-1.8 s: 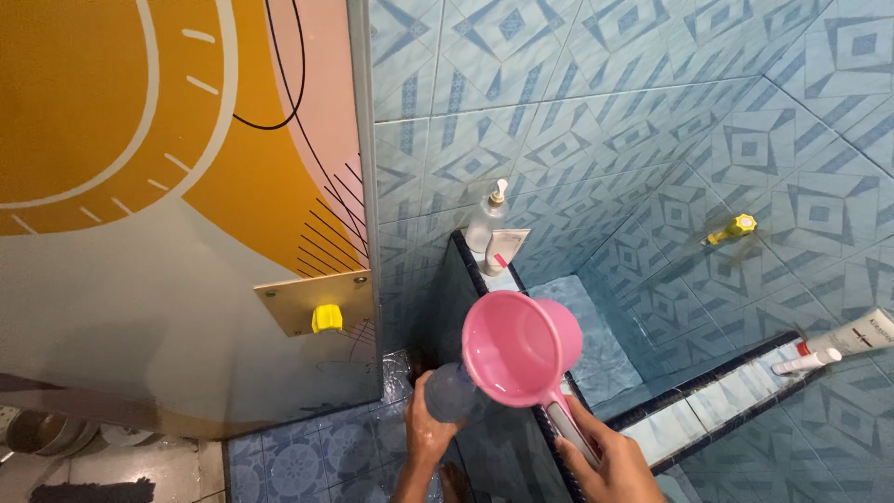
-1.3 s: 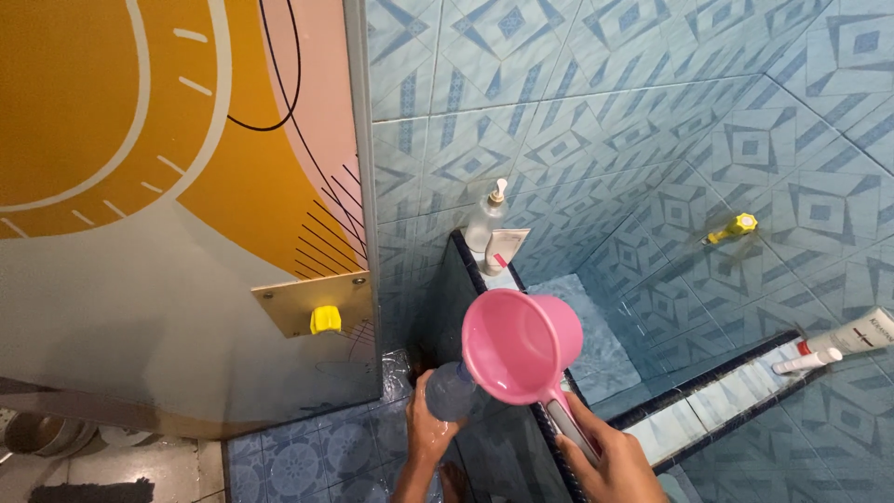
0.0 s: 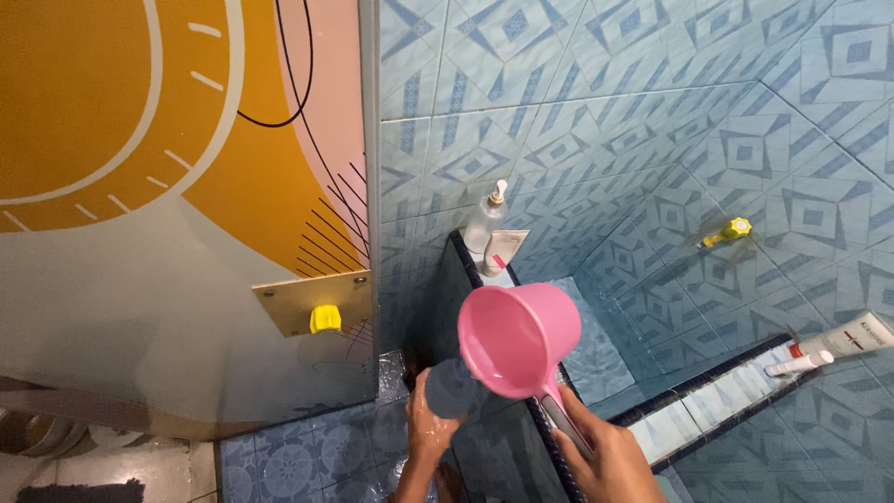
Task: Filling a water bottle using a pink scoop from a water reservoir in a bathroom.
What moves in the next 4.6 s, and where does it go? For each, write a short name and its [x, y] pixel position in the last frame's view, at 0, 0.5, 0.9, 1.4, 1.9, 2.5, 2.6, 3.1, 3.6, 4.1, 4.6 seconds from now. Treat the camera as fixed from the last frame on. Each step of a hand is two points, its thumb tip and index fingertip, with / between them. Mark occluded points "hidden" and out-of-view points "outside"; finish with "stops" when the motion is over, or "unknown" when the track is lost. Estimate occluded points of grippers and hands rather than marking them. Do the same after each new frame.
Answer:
pink plastic water scoop: [518, 340] [518, 338] [517, 336] [520, 329] [507, 332] [521, 315] [508, 308] [510, 269] [497, 252] [471, 277] [471, 280]
clear plastic water bottle: [450, 390] [450, 387] [450, 386] [450, 385] [445, 388] [427, 392] [423, 394] [401, 406] [400, 409] [407, 409] [410, 412]
left hand: [468, 406]/[437, 365] [470, 409]/[436, 363] [472, 408]/[437, 361] [470, 407]/[439, 364] [465, 406]/[432, 364] [451, 409]/[410, 372] [446, 411]/[404, 374] [426, 421]/[382, 387] [426, 426]/[381, 390] [431, 429]/[388, 391] [435, 432]/[391, 394]
right hand: [555, 434]/[562, 381] [555, 435]/[561, 378] [555, 433]/[559, 375] [550, 426]/[559, 366] [544, 422]/[554, 377] [511, 383]/[522, 365] [503, 374]/[514, 354] [488, 324]/[498, 314] [482, 307]/[492, 300] [469, 332]/[483, 320] [465, 325]/[476, 310]

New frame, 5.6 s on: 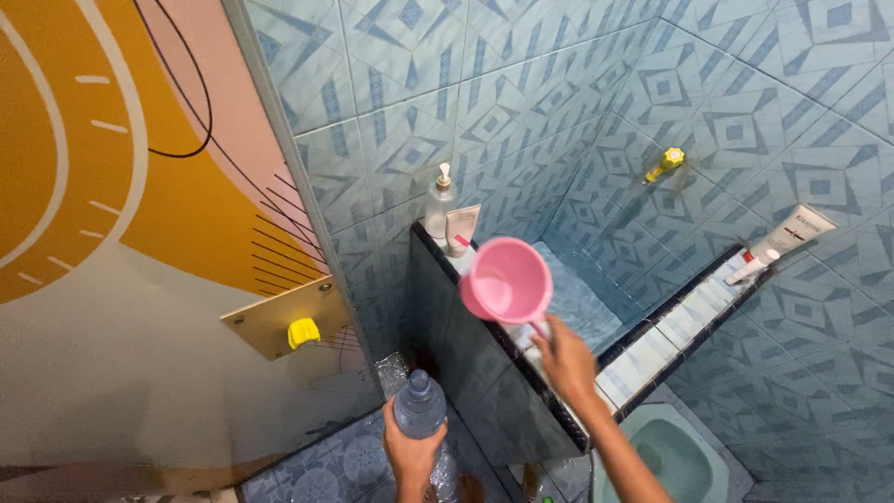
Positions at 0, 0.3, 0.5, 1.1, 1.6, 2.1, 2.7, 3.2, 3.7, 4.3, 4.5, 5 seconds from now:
pink plastic water scoop: [507, 282] [540, 306] [541, 305] [541, 303] [552, 298] [552, 298] [552, 298] [552, 298] [552, 298] hidden hidden hidden
clear plastic water bottle: [419, 408] [432, 401] [438, 393] [429, 386] [421, 390] [418, 375] [420, 376] [399, 422] [305, 497] outside outside outside
light blue bottle cap: [477, 275] [477, 275] [477, 275] [477, 275] [477, 275] [455, 286] [415, 309] [394, 394] [257, 488] outside outside outside
left hand: [445, 419]/[397, 393] [458, 413]/[409, 384] [461, 411]/[416, 379] [454, 403]/[418, 374] [449, 399]/[407, 374] [444, 390]/[404, 370] [445, 386]/[403, 364] [429, 430]/[375, 409] [338, 494]/[276, 483] outside outside outside
right hand: [530, 335]/[542, 314] [572, 350]/[579, 329] [575, 349]/[581, 329] [573, 343]/[582, 323] [506, 286]/[510, 266] [471, 266]/[468, 260] [419, 315]/[422, 303] [408, 406]/[378, 397] outside/[251, 475] outside outside outside

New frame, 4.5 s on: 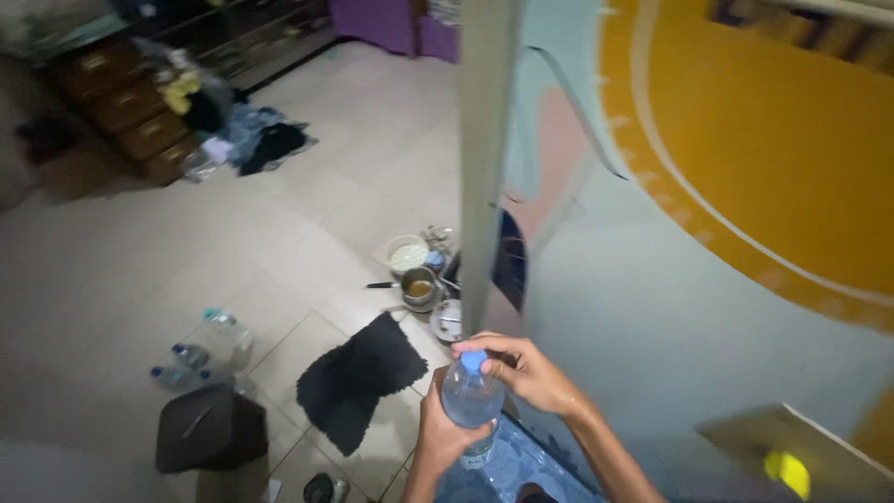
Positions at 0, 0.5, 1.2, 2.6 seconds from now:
clear plastic water bottle: [472, 397] [434, 354] [346, 276] [294, 321]
light blue bottle cap: [474, 361] [417, 318] [338, 256] [302, 316]
left hand: [496, 419]/[467, 372] [463, 351]/[417, 335] [359, 267]/[330, 274] [309, 328]/[304, 327]
right hand: [476, 374]/[455, 352] [419, 325]/[409, 305] [334, 262]/[335, 250] [299, 320]/[300, 313]

